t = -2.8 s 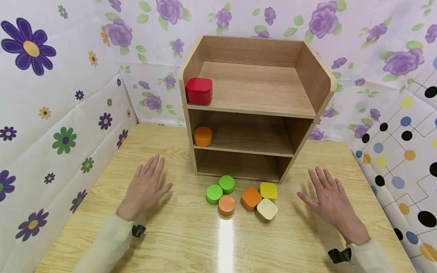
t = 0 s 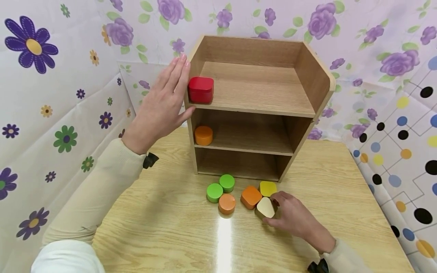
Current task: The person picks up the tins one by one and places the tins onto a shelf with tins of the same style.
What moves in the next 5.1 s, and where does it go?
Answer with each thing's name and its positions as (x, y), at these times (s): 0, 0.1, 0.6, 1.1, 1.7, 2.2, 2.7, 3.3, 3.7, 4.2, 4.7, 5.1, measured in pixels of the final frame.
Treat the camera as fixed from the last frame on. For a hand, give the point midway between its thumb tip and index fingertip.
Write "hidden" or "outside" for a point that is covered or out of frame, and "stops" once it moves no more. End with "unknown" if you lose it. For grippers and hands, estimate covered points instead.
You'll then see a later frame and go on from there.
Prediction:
gold square tin: (266, 209) (266, 209) (269, 211) (267, 201) (259, 169) (249, 140) (240, 103) (232, 86) (228, 91) stops
right hand: (263, 209) (263, 208) (267, 209) (264, 199) (256, 167) (248, 138) (240, 103) (233, 86) (229, 90) (228, 90) (247, 88) (259, 108)

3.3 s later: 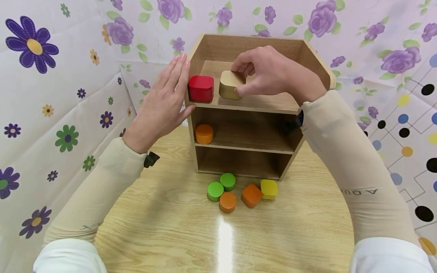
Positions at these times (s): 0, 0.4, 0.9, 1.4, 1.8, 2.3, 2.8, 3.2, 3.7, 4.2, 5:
right hand: (233, 84) (229, 89) (228, 89) (247, 86) (260, 106) (267, 143) (268, 171) (268, 183) (266, 186) stops

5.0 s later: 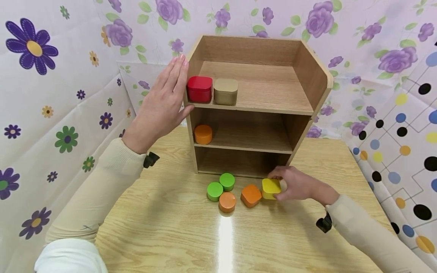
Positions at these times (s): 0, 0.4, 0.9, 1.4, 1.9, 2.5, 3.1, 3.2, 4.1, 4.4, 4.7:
yellow square tin: (271, 189) (272, 186) (271, 168) (271, 132) (264, 97) (258, 86) (255, 93) stops
right hand: (267, 187) (267, 184) (266, 165) (266, 131) (260, 96) (255, 86) (252, 92) (252, 92) (258, 91) (260, 111) (260, 138)

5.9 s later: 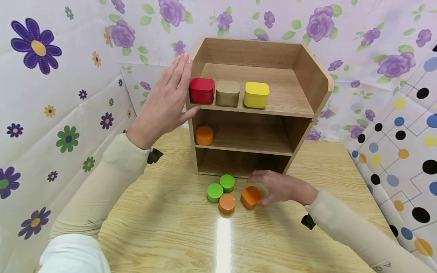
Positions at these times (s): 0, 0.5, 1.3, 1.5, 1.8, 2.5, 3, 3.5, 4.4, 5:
orange square tin: (251, 197) (251, 198) (255, 203) (258, 203) (268, 198) (292, 150) (300, 107) (296, 89) (292, 98) (292, 98)
right hand: (249, 191) (248, 196) (253, 200) (256, 201) (264, 195) (288, 149) (296, 106) (294, 88) (288, 95) (290, 91)

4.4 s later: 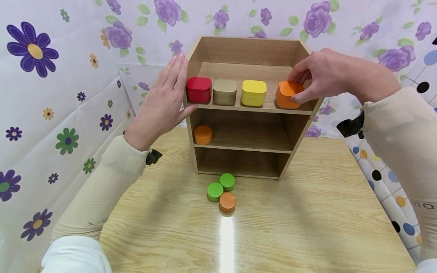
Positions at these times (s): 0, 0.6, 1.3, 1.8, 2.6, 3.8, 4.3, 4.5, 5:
green round tin: (227, 182) (227, 182) (227, 182) (227, 182) (227, 182) (227, 182) (233, 184) (235, 185) (238, 170)
right hand: (286, 93) (288, 88) (269, 108) (249, 143) (234, 172) (223, 180) (229, 182) (231, 183) (234, 170)

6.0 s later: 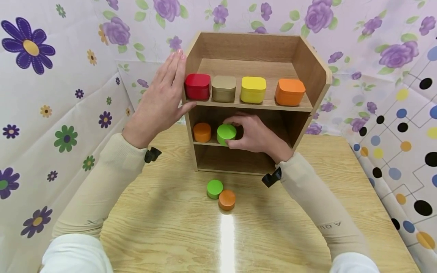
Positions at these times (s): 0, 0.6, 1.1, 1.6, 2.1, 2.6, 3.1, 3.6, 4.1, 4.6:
orange round tin: (227, 200) (227, 200) (227, 200) (227, 200) (227, 200) (227, 200) (227, 200) (228, 200) (229, 201) (235, 194)
right hand: (223, 134) (220, 133) (220, 132) (229, 135) (234, 154) (231, 176) (227, 193) (224, 199) (225, 199) (231, 191)

